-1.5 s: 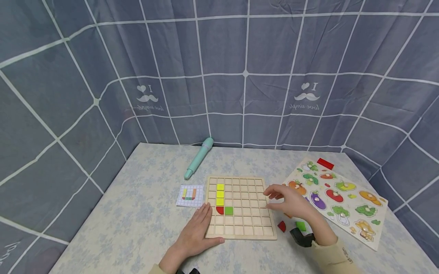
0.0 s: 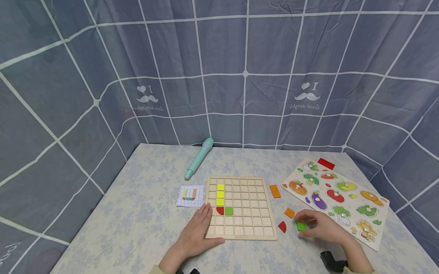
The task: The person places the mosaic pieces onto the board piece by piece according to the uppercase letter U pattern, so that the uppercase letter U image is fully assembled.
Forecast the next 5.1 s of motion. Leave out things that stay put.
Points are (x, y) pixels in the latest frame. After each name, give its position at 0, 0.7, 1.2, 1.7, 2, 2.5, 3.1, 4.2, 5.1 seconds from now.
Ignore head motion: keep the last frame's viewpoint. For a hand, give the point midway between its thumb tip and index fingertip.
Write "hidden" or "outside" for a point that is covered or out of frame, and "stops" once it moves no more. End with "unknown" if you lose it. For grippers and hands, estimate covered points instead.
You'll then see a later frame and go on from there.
green square tile: (301, 226) (301, 226) (300, 227) (299, 226) (295, 223) (278, 214) (248, 207) (237, 210) (238, 211)
right hand: (293, 228) (293, 228) (293, 228) (291, 227) (287, 224) (269, 215) (241, 209) (232, 211) (271, 209)

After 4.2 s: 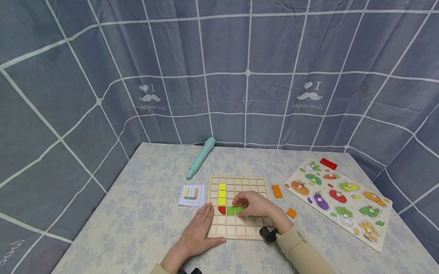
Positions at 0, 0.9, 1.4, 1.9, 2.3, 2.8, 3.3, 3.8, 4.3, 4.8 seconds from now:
red quarter-circle tile: (284, 227) (284, 227) (284, 227) (284, 226) (284, 226) (286, 226) (286, 225) (278, 216) (259, 209) (248, 209)
right hand: (233, 211) (273, 209) (280, 221) (280, 227) (280, 227) (281, 228) (281, 228) (273, 219) (256, 210) (246, 209)

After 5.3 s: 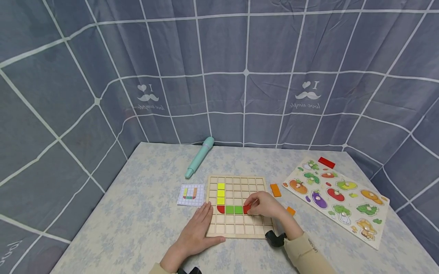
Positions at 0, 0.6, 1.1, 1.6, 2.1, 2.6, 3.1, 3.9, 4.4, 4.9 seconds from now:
orange square tile: (291, 211) (291, 211) (291, 211) (291, 211) (289, 210) (287, 212) (284, 210) (278, 204) (257, 197) (247, 199)
right hand: (244, 210) (253, 203) (276, 197) (280, 204) (280, 209) (283, 212) (281, 211) (275, 204) (254, 198) (244, 200)

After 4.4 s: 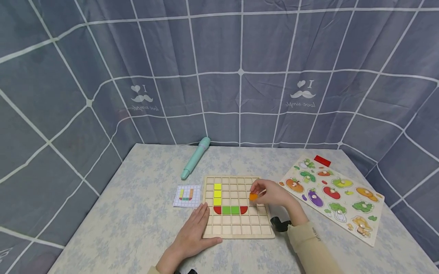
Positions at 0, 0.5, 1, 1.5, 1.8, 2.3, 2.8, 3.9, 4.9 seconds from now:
orange square tile: (253, 197) (243, 200) stops
right hand: (251, 198) (241, 201) (240, 202) (252, 188) (263, 183) (267, 189) (268, 191) stops

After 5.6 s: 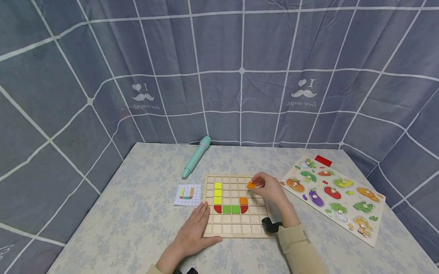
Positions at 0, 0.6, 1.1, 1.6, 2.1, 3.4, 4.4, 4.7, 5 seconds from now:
orange square tile: (251, 186) (242, 193) stops
orange square tile: (271, 185) (271, 185) (271, 185) (271, 185) hidden (271, 185) (271, 185) (268, 182) (259, 183)
right hand: (249, 186) (240, 194) (241, 192) (241, 193) (246, 188) (269, 185) (270, 187) (267, 184) (257, 184)

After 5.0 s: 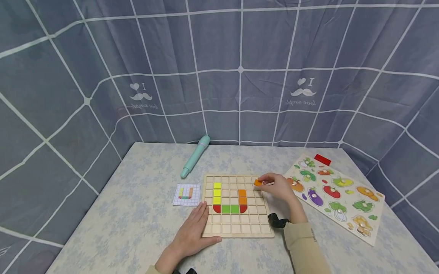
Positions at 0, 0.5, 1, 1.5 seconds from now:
orange square tile: (258, 183) (248, 184) (243, 185) (242, 185)
right hand: (256, 184) (247, 185) (240, 186) (239, 186)

